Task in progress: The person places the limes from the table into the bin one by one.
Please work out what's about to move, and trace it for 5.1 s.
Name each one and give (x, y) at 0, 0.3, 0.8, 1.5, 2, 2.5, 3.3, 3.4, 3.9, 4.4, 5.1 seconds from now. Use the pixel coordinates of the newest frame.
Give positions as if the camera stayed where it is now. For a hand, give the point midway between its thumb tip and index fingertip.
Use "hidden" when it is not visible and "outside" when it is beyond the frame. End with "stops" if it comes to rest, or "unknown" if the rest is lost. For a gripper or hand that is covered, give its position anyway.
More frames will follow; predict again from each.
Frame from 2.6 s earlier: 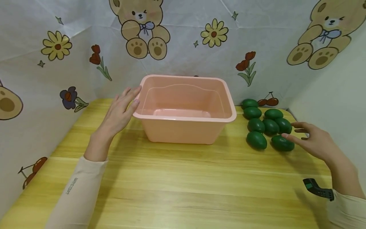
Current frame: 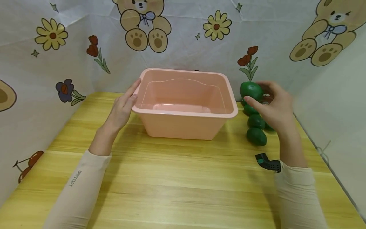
green lime: (251, 91) (235, 93) (219, 102) hidden hidden (207, 113) stops
green lime: (285, 122) (285, 122) (285, 122) (285, 122) (285, 122) (285, 122) (285, 122) (285, 122) (285, 122) (291, 118) (291, 106)
right hand: (254, 90) (237, 93) (220, 102) (223, 102) (252, 99) (285, 101) (294, 114) (293, 115) (289, 119) (296, 116) (297, 104)

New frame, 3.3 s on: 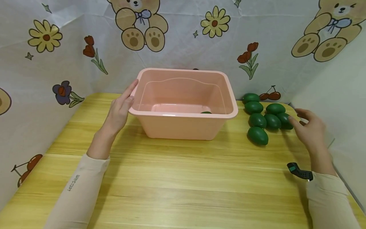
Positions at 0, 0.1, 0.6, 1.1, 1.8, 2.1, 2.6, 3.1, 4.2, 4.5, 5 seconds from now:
green lime: (285, 121) (285, 121) (286, 121) (293, 117) (293, 105) (286, 99) (263, 89) (235, 85) (205, 111) stops
right hand: (296, 112) (295, 113) (291, 117) (299, 114) (299, 102) (291, 97) (268, 87) (237, 82) (228, 97) (240, 94) (269, 95)

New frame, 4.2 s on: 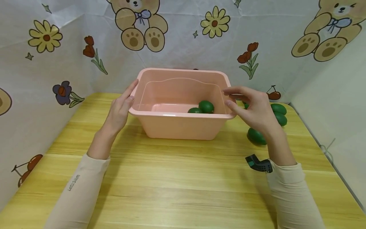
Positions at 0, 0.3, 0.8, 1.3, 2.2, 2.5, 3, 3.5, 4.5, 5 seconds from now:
green lime: (281, 120) (281, 120) (281, 120) (281, 120) (278, 118) (278, 118) (279, 119) (283, 113) (277, 99) (265, 94)
right hand: (228, 97) (240, 94) (269, 95) (280, 99) (282, 113) (281, 115) (281, 116) (286, 110) (278, 96) (265, 92)

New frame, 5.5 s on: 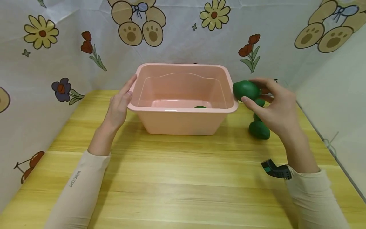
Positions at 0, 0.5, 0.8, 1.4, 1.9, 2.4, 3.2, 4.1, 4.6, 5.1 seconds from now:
green lime: (246, 91) (228, 95) (222, 98) hidden hidden hidden hidden hidden hidden hidden
green lime: (263, 115) (263, 115) (263, 115) (263, 115) (263, 115) (263, 115) (262, 115) (267, 110) (265, 103) (261, 96)
right hand: (249, 90) (232, 96) (228, 99) (250, 89) (274, 85) (275, 94) (265, 109) (267, 104) (267, 97) (263, 90)

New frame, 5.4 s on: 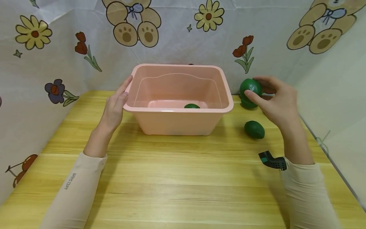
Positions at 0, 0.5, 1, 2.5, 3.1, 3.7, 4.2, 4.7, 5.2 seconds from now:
green lime: (250, 90) (227, 84) (199, 101) stops
green lime: (270, 110) (270, 110) (270, 110) (270, 110) (270, 110) (271, 109) (276, 101) (273, 91) (263, 84)
right hand: (253, 85) (227, 79) (207, 95) (289, 81) (283, 99) (276, 106) (281, 98) (278, 88) (267, 81)

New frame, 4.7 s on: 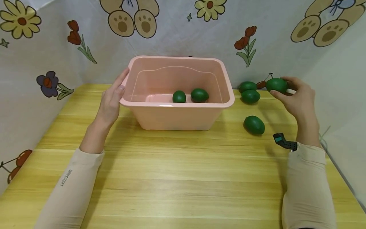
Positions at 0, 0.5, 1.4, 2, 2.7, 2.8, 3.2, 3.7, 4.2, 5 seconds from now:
green lime: (277, 86) (267, 78) (236, 79) (216, 90) (195, 100) stops
right hand: (280, 83) (270, 76) (239, 79) (218, 90) (222, 89) (227, 86) (254, 87) (277, 92) (261, 114) (257, 120)

